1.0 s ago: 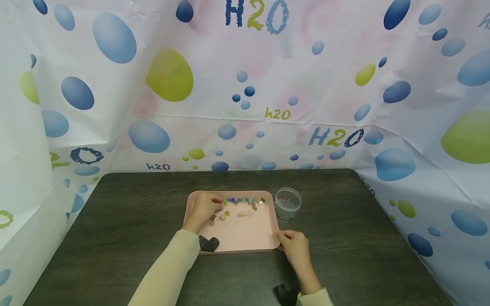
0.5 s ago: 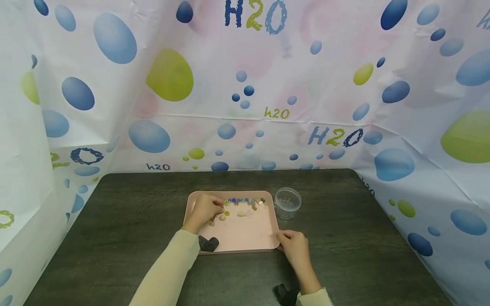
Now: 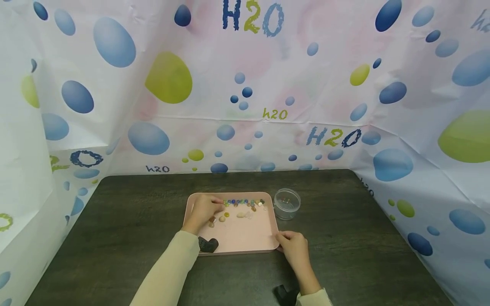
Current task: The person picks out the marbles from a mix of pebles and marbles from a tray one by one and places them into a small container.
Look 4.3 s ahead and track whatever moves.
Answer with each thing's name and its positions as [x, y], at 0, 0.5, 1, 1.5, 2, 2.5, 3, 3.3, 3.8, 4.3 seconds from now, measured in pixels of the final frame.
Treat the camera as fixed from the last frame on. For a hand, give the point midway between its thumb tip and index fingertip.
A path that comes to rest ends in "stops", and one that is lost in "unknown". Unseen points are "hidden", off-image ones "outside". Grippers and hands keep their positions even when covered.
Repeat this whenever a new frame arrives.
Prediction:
glass marble: [223, 207] [232, 197] [251, 192] [269, 191] [280, 194] [287, 196] hidden hidden hidden hidden
left hand: [224, 205] [233, 196] [252, 190] [270, 189] [282, 192] [289, 193] [285, 193] [272, 192] [253, 194] [240, 199]

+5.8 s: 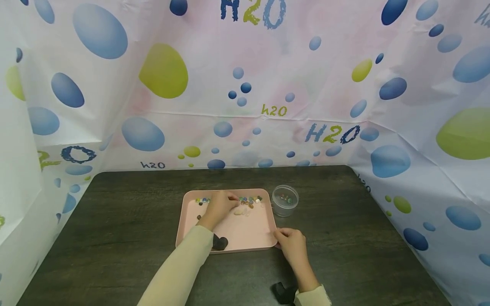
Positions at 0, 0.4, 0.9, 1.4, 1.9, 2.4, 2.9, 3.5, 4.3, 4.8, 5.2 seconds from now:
glass marble: hidden [242, 202] [244, 201] [248, 196] [267, 191] [281, 193] hidden hidden hidden hidden hidden
left hand: [240, 203] [243, 203] [245, 203] [248, 196] [269, 191] [282, 193] [283, 192] [267, 190] [250, 192] [249, 196] [249, 200]

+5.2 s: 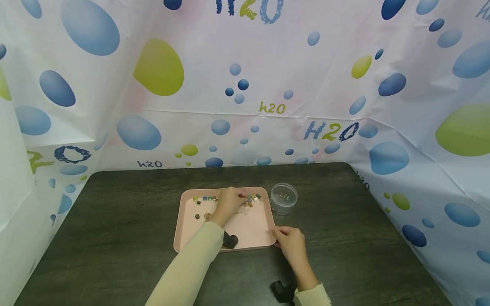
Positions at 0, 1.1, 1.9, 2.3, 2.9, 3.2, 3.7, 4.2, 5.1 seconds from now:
glass marble: [246, 199] [248, 196] [266, 189] [275, 187] [283, 187] [285, 188] [286, 190] hidden hidden
left hand: [247, 199] [250, 196] [267, 188] [276, 186] [285, 187] [287, 188] [288, 189] [279, 188] [246, 183]

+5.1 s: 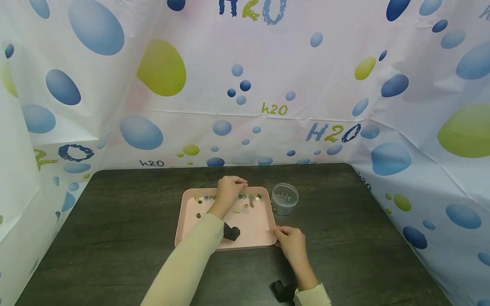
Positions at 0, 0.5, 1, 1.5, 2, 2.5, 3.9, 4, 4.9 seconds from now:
blue glass marble: hidden hidden [231, 196] [233, 199] [233, 199] [245, 194] [282, 191] [283, 191] hidden
left hand: [247, 184] [238, 189] [232, 194] [235, 199] [236, 199] [245, 193] [284, 190] [285, 190] [276, 189]

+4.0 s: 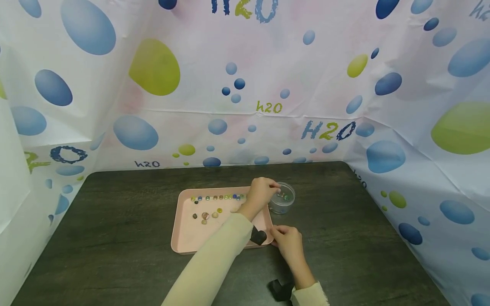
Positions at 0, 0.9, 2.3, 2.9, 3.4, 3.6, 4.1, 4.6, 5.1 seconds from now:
glass marble: hidden hidden hidden [239, 199] [241, 197] [244, 194] [257, 189] [271, 189] [278, 191]
left hand: [281, 189] [273, 187] [242, 196] [241, 201] [242, 197] [245, 194] [260, 189] [272, 189] [280, 190]

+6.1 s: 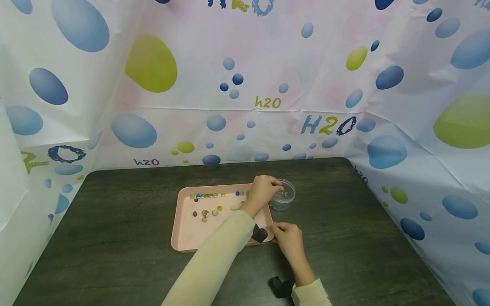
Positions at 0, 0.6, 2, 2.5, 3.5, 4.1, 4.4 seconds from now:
glass marble: hidden hidden hidden [224, 195] [228, 194] [254, 183] [267, 183]
left hand: [283, 187] [267, 184] [227, 190] [226, 194] [230, 193] [256, 182] [268, 181]

